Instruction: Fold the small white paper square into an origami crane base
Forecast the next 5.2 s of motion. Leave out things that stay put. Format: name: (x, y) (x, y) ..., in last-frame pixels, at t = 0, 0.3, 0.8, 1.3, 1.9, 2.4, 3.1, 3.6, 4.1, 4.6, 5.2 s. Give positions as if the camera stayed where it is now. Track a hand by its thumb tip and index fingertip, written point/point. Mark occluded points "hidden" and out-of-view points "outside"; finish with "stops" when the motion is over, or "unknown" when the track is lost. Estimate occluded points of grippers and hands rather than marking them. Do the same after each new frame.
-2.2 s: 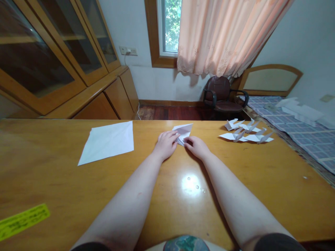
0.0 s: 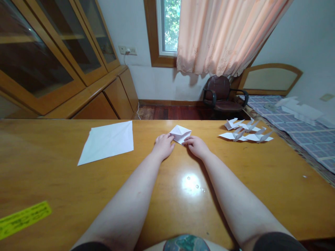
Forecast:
left hand: (174, 144)/(175, 138) (174, 144)/(175, 139) (174, 144)/(175, 139) (173, 142)/(172, 143) (173, 138)/(175, 136) (178, 147)/(183, 147) (179, 151)/(184, 149) (178, 151)/(184, 149) (178, 152)/(184, 149) (178, 149)/(181, 147) (178, 148)/(181, 147)
right hand: (189, 145)/(182, 145) (189, 145)/(182, 147) (186, 144)/(182, 141) (183, 145)/(180, 143) (183, 146)/(179, 143) (185, 144)/(179, 144) (184, 144)/(180, 145) (189, 145)/(182, 147) stops

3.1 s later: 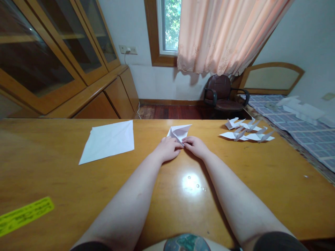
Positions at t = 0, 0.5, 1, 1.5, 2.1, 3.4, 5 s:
small folded white paper square: (179, 134) (179, 134) (179, 135) (178, 136) (178, 135) (178, 136) (177, 141)
left hand: (180, 150)/(184, 148) (178, 151)/(185, 148) (178, 151)/(184, 149) (178, 148)/(182, 147) (178, 148)/(182, 147) (174, 142)/(173, 146) (172, 143)/(177, 138)
right hand: (185, 144)/(181, 145) (190, 145)/(183, 147) (190, 145)/(182, 147) (189, 146)/(182, 148) (190, 146)/(183, 149) (188, 146)/(181, 147) (186, 151)/(179, 153)

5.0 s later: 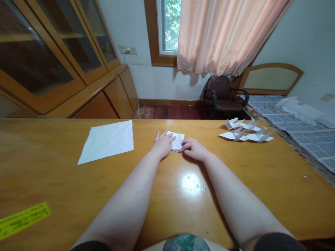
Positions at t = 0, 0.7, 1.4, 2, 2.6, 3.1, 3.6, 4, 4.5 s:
left hand: (171, 143)/(176, 138) (163, 141)/(167, 132) (171, 144)/(175, 135) (170, 144)/(172, 134) (170, 145)/(173, 134) (178, 152)/(181, 140) (181, 152)/(185, 148) (181, 153)/(184, 154) (181, 155)/(182, 155)
right hand: (185, 151)/(179, 154) (185, 150)/(179, 153) (183, 148)/(179, 143) (184, 148)/(178, 141) (185, 152)/(185, 154) (183, 153)/(182, 154) (186, 143)/(183, 136) (183, 150)/(181, 141) (183, 155)/(181, 137)

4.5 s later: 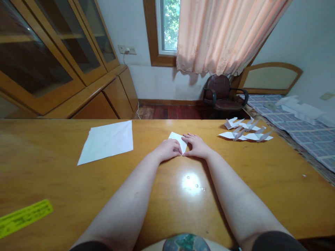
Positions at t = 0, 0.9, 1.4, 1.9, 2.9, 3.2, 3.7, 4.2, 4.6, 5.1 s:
small folded white paper square: (178, 142) (179, 146) (175, 149) (179, 153) (179, 153) (179, 156) (180, 160) (179, 161) (182, 153) (184, 145)
left hand: (181, 154)/(181, 155) (178, 148)/(180, 146) (176, 146)/(173, 138) (177, 149)/(181, 145) (178, 149)/(178, 138) (179, 146)/(179, 143) (179, 144)/(180, 146) (179, 144)/(179, 147) (178, 142)/(177, 146) (173, 139)/(173, 143)
right hand: (183, 154)/(181, 137) (183, 147)/(183, 144) (181, 150)/(181, 149) (182, 146)/(180, 142) (182, 145)/(180, 141) (181, 143)/(181, 144) (181, 144)/(182, 147) (181, 146)/(182, 149) (183, 141)/(184, 146) (189, 135)/(189, 139)

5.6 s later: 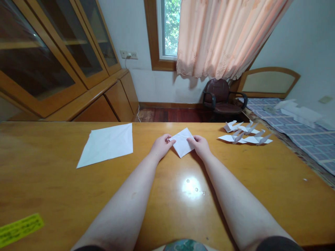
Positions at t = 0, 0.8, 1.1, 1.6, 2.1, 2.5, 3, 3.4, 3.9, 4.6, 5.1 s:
small folded white paper square: (183, 143) (183, 142) (183, 142) (182, 146) (178, 151) (180, 151) (178, 155) (180, 151) (181, 147) (181, 144) (181, 144)
left hand: (174, 141)/(173, 141) (172, 137)/(174, 141) (174, 138)/(175, 139) (175, 142)/(174, 139) (178, 140)/(181, 146) (181, 150)/(182, 146) (178, 145)/(177, 146) (175, 148)/(175, 135) (178, 155)/(179, 140) (174, 148)/(177, 147) (176, 152)/(180, 146)
right hand: (187, 139)/(187, 141) (187, 139)/(187, 141) (187, 139)/(186, 140) (187, 141)/(186, 142) (182, 147)/(183, 149) (181, 147)/(185, 141) (181, 148)/(183, 149) (184, 146)/(185, 144) (185, 145)/(185, 142) (192, 143)/(186, 141) (189, 147)/(183, 143)

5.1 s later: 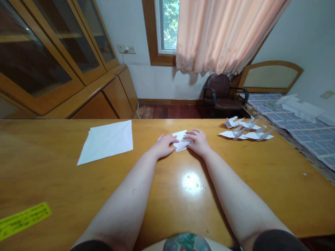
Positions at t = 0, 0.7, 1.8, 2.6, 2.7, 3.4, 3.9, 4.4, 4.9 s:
right hand: (189, 143)/(183, 140) (186, 142)/(184, 142) (181, 142)/(181, 144) (180, 146)/(180, 146) (180, 146)/(180, 147) (180, 147)/(180, 148) (183, 145)/(181, 146) (186, 145)/(182, 148) (185, 141)/(185, 142)

